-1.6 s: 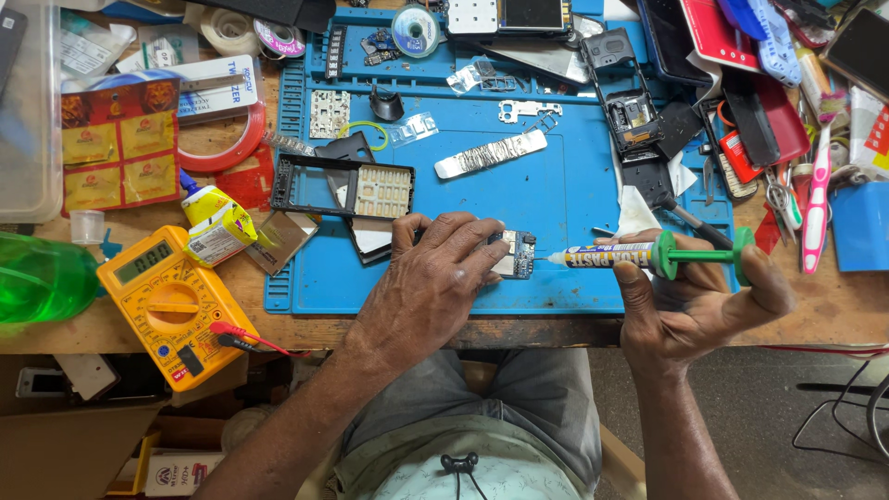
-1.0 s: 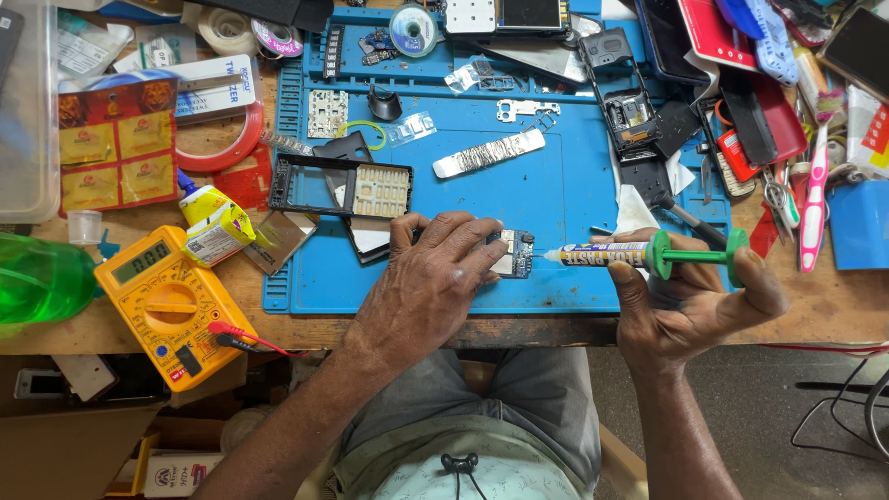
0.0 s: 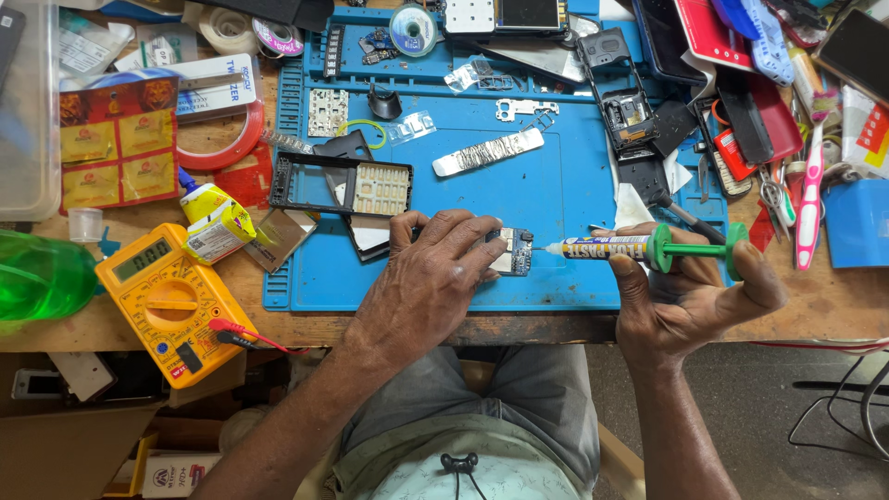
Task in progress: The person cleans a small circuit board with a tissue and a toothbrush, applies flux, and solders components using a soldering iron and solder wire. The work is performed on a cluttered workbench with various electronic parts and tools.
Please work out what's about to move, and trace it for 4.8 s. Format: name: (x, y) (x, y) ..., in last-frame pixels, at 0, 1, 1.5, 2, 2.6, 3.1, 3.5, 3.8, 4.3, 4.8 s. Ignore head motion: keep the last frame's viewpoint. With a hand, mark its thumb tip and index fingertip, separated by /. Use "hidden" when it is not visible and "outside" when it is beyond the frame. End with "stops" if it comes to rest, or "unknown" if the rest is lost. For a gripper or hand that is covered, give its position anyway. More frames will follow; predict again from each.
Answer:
flux paste syringe with green plunger: (639, 249) (715, 175) stops
yellow-handled soldering iron: hidden outside outside (821, 447) (786, 418) (776, 379) (768, 347) (762, 323) (667, 282) (603, 277)
small phone circuit board: (501, 251) (471, 245) (455, 231) (469, 244) (472, 245) (479, 248) (485, 244) (471, 244) stops
left hand: (492, 279)/(501, 247) (459, 266)/(476, 229) (448, 255)/(458, 210) (466, 273)/(478, 220) (472, 276)/(485, 221) (479, 273)/(492, 219) (479, 279)/(482, 244) (307, 230)/(321, 212) (465, 149)/(470, 130) (469, 153)/(475, 133)
right hand: (619, 256)/(727, 256) (868, 243)/(883, 221) outside (857, 469)/(830, 459) (824, 432)/(791, 420) outside unknown

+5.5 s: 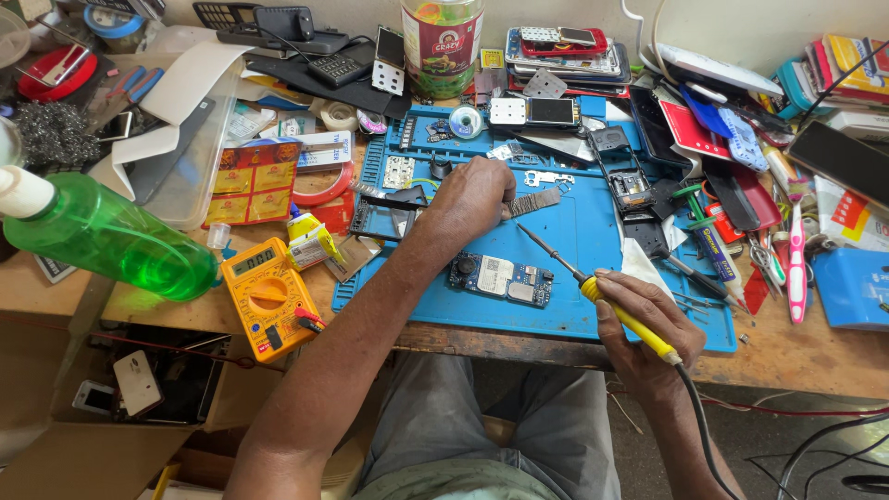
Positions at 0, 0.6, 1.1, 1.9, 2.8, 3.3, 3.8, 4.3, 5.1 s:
yellow-handled soldering iron: (597, 290) (595, 289) (707, 302) (673, 348) (668, 351) (667, 350) (666, 353) (664, 356) (661, 359)
small phone circuit board: (500, 279) (500, 279) (500, 279) (520, 287) stops
left hand: (504, 216)/(508, 202) (501, 216)/(507, 204) (511, 218)/(510, 199) (509, 308)/(529, 272) stops
right hand: (602, 302)/(601, 281) (600, 301)/(601, 281) (741, 321)/(719, 301) (683, 345)/(683, 332) (674, 350)/(674, 338) (675, 351)/(675, 339) (672, 355)/(674, 342) (670, 359)/(672, 348) (665, 358)/(669, 349)

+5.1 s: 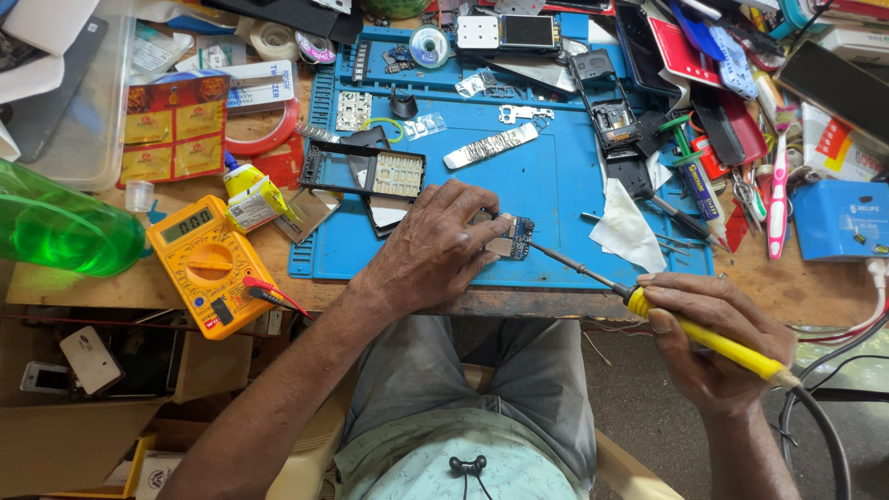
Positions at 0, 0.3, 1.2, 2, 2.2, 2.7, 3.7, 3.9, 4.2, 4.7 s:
yellow-handled soldering iron: (649, 303) (645, 304) (646, 303) (648, 292) (647, 288) (637, 294) (631, 300) (628, 301) (671, 312) (887, 410)
small phone circuit board: (500, 237) (500, 237) (500, 238) (501, 236) (500, 237) (495, 238) (495, 238) (496, 238) (496, 238) (468, 243)
left hand: (490, 260)/(510, 222) (489, 260)/(509, 220) (489, 260)/(509, 221) (488, 258)/(508, 218) (485, 258)/(504, 220) (489, 260)/(497, 225) (496, 264)/(497, 227) (497, 265)/(496, 226) (495, 263)/(499, 225) (474, 258)/(484, 221)
right hand: (653, 302)/(658, 292) (655, 303)/(655, 292) (656, 301)/(658, 291) (653, 289)/(658, 279) (655, 286)/(661, 279) (642, 294)/(654, 284) (637, 300)/(648, 287) (632, 302)/(643, 285) (682, 309)/(696, 297) outside

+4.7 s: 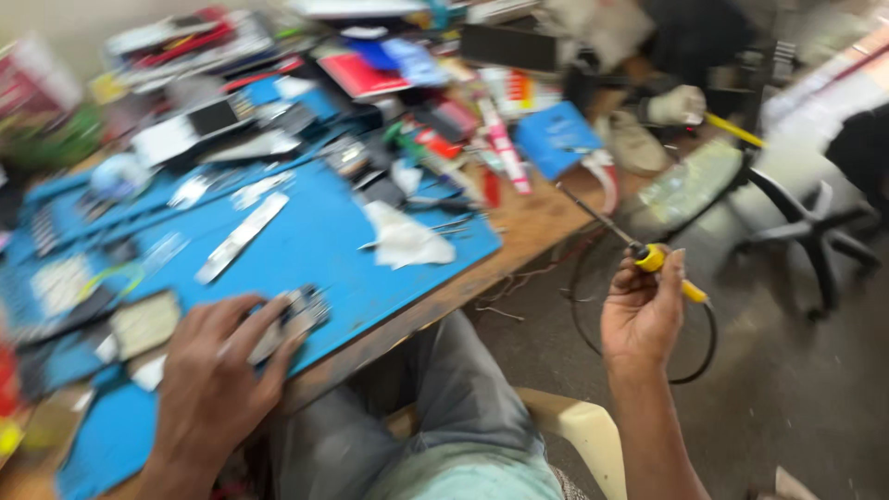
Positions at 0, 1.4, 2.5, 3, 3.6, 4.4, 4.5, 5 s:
yellow-handled soldering iron: (647, 257) (520, 300) (430, 297) (427, 310) (423, 319) stops
small phone circuit board: (289, 324) (294, 309) stops
left hand: (294, 338)/(281, 300) (305, 330)/(298, 302) stops
right hand: (683, 259)/(663, 252) (536, 299)/(537, 284) (434, 298)/(431, 283) (429, 311)/(427, 294) (426, 318)/(423, 303) stops

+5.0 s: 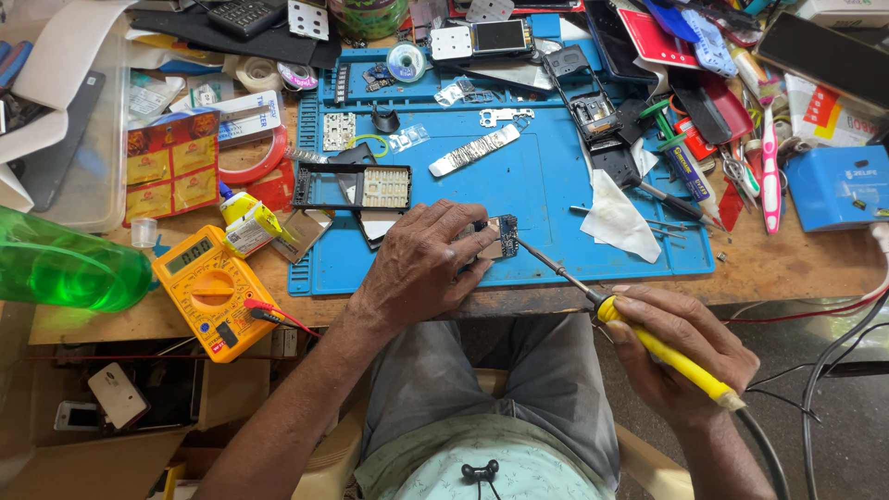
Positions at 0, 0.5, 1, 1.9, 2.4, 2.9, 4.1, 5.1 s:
yellow-handled soldering iron: (614, 311) (618, 311) (620, 310) (618, 308) (621, 302) (643, 311) (634, 325) (836, 393)
small phone circuit board: (486, 239) (487, 238) (487, 238) (486, 240) (485, 238) (487, 239) (486, 240) (468, 251)
left hand: (487, 262)/(491, 233) (487, 262)/(492, 232) (487, 262)/(491, 233) (486, 264)/(490, 235) (487, 263)/(489, 234) (488, 262)/(491, 233) (487, 263)/(491, 232) (468, 268)/(474, 229)
right hand: (613, 314)/(626, 297) (619, 314)/(630, 298) (617, 313)/(631, 297) (617, 313)/(630, 294) (619, 310)/(632, 288) (638, 315)/(654, 300) (629, 324)/(646, 309) (870, 410)/(860, 399)

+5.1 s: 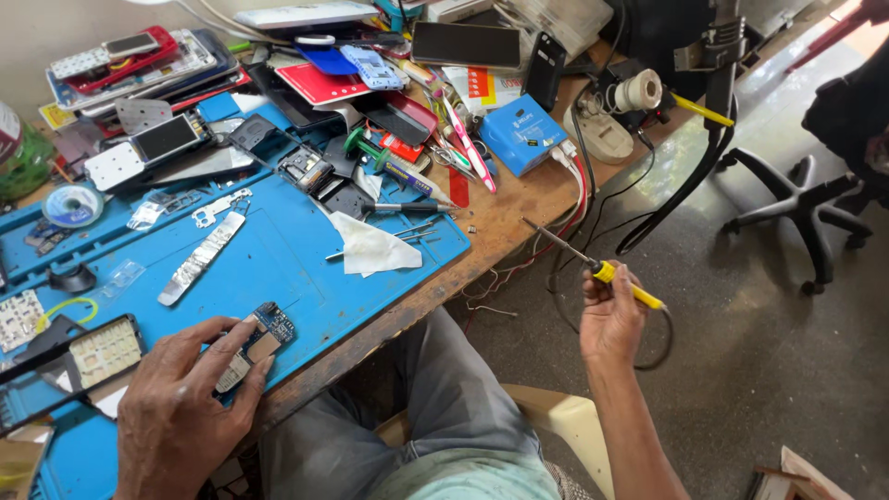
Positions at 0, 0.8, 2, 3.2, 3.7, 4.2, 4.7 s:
yellow-handled soldering iron: (604, 271) (627, 268) (391, 322) (398, 319) (393, 320) (411, 298) (475, 226)
small phone circuit board: (253, 347) (255, 342) (259, 330) stops
right hand: (625, 271)/(618, 266) (638, 268)/(624, 271) (397, 323)/(389, 308) (402, 320)/(396, 304) (398, 320)/(391, 303) (419, 294)/(420, 281) (501, 201)/(484, 218)

